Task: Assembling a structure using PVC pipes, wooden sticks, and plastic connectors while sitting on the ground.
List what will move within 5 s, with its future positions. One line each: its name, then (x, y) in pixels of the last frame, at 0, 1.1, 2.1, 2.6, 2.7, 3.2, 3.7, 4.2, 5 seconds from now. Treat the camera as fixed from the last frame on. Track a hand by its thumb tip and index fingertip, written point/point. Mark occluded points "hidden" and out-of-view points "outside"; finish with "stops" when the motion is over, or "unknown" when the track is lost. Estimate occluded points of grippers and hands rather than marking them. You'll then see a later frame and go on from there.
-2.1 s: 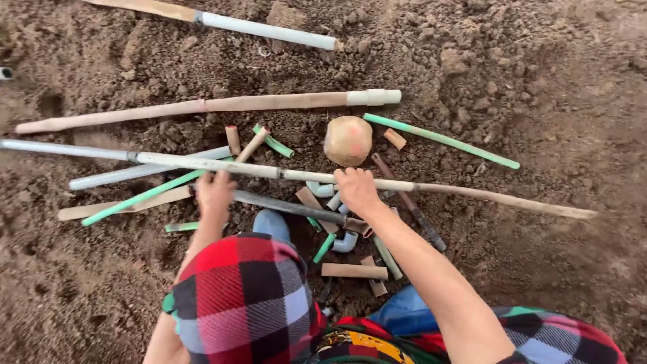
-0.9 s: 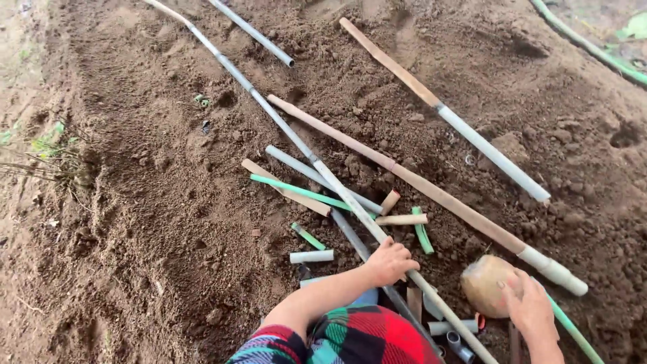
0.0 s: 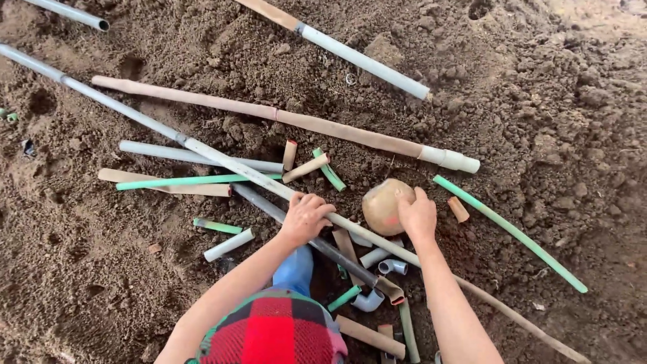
long joined white-grey pipe with brown end: (298, 199) (285, 141) (382, 280) (382, 280) (382, 280) (277, 226) (315, 253) (312, 338) outside
left hand: (330, 225)/(331, 210) (326, 165)/(326, 153) (297, 193)/(289, 173) (604, 313)/outside outside outside outside outside (369, 332)/(372, 303)
right hand: (403, 194)/(416, 188) (423, 205)/(432, 195) (468, 282)/(467, 279) (469, 285)/(470, 283) (473, 278)/(479, 274) (515, 229)/(536, 201) (502, 276)/(506, 271) (509, 280)/(523, 269) (512, 291)/(519, 268)

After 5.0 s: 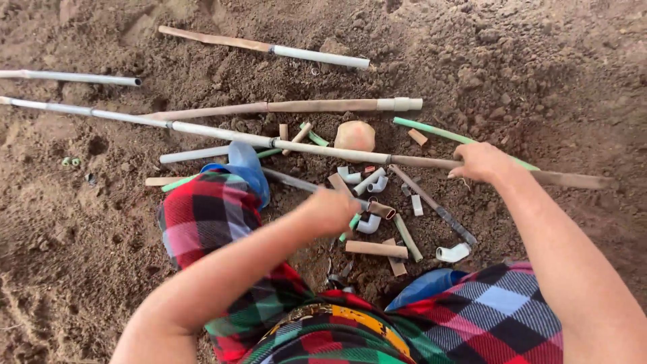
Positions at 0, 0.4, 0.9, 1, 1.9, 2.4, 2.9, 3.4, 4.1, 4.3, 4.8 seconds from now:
long joined white-grey pipe with brown end: (274, 143) (252, 100) (236, 96) (236, 97) (233, 106) (233, 99) (233, 106) (235, 103) (239, 104) (239, 102) (236, 98)
left hand: (347, 229)/(345, 207) (351, 159)/(351, 130) (351, 148)/(355, 137) (349, 144)/(353, 137) (348, 152)/(351, 142) (376, 146)/(375, 146) (372, 151)/(371, 149) (367, 147)/(371, 148) (364, 142)/(362, 145) (365, 146)/(368, 149) (368, 170)/(371, 152)
right hand: (452, 175)/(457, 161) (444, 158)/(454, 148) (433, 151)/(442, 143) (434, 152)/(443, 144) (407, 149)/(412, 135) (411, 150)/(413, 133) (411, 161)/(415, 150) stops

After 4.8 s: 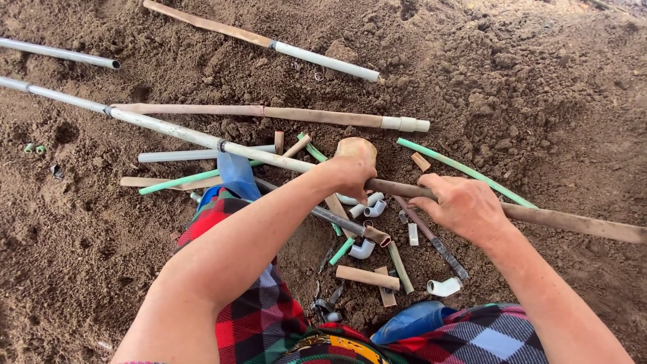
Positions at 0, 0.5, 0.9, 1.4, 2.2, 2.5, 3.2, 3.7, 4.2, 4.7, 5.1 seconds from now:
long joined white-grey pipe with brown end: (221, 145) (227, 144) (222, 146) (220, 143) (215, 151) (213, 154) (202, 111) (202, 133) stops
left hand: (366, 203)/(370, 183) (358, 184)/(364, 171) (369, 190)/(364, 172) (342, 190)/(341, 174) (343, 206)/(343, 183) (340, 208)/(341, 187) (350, 132)/(341, 119) (358, 159)/(348, 149) (354, 163)/(350, 155) (359, 169)/(354, 156) (358, 167)/(353, 157)
right hand: (417, 200)/(423, 188) (413, 196)/(421, 179) (413, 195)/(421, 181) (409, 192)/(411, 182) (357, 190)/(350, 184) (353, 200)/(345, 183) (382, 152)/(386, 148) (372, 151)/(372, 148) (372, 157)/(369, 160) (368, 155)/(366, 155) (375, 153)/(368, 160)

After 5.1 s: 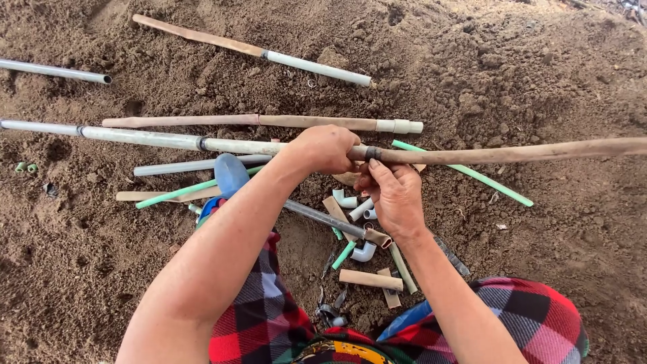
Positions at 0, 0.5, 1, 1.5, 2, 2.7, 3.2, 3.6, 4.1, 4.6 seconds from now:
long joined white-grey pipe with brown end: (202, 144) (207, 145) (209, 145) (211, 147) (212, 147) (214, 159) (216, 158) stops
left hand: (355, 171)/(350, 161) (353, 170)/(351, 163) (350, 168)/(353, 162) (351, 171)/(352, 164) (356, 173)/(358, 162) (364, 191)/(359, 174) (360, 199)/(354, 177) stops
right hand: (372, 157)/(366, 163) (372, 156)/(366, 159) (376, 159)/(367, 158) (374, 158)/(371, 159) (373, 166)/(367, 163) (381, 171)/(379, 170) (377, 173)/(374, 170) (388, 170)/(381, 167) (379, 187)/(379, 172) (377, 177)/(383, 172)

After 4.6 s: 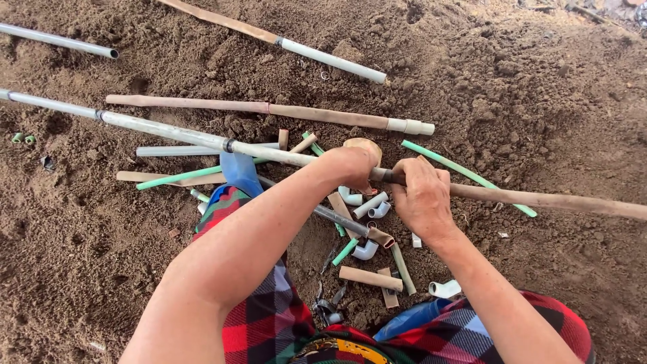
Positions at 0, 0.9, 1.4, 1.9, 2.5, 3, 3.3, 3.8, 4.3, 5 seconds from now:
left hand: (373, 198)/(365, 172) (372, 198)/(367, 173) (374, 199)/(364, 175) (371, 201)/(365, 178) (370, 201)/(365, 177) (378, 198)/(367, 175) (373, 199)/(363, 176) (372, 196)/(368, 175) (370, 198)/(366, 177) (368, 184)/(369, 176)
right hand: (389, 179)/(396, 175) (391, 182)/(392, 185) (387, 188)/(393, 185) (387, 182)/(394, 182) (384, 182)/(392, 176) (385, 185)/(396, 179) (383, 183)/(391, 185) (388, 183)/(390, 170) (388, 182)/(393, 178) (462, 175)/(466, 173)

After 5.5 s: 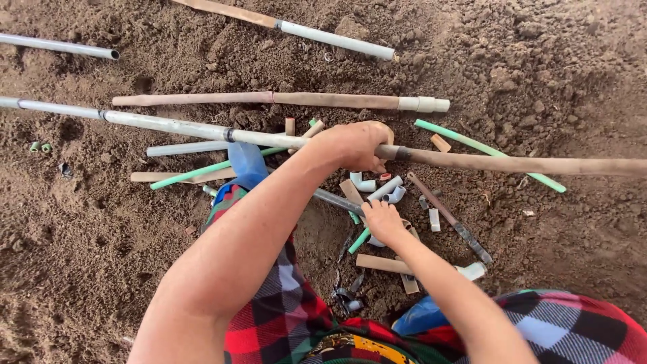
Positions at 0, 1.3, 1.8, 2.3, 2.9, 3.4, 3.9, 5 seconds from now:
long joined white-grey pipe with brown end: (228, 134) (215, 151) (181, 134) (146, 138) (138, 151) (145, 147) (149, 148) (139, 131)
dark grey PVC pipe: (318, 193) hidden hidden (503, 57) outside outside outside (617, 193)
left hand: (383, 172)/(380, 159) (341, 190)/(352, 160) (292, 137)/(293, 139) (291, 167)/(285, 154) (429, 183)/(430, 168) (428, 180)/(431, 161) (430, 180)/(435, 160) (321, 168)/(326, 156)

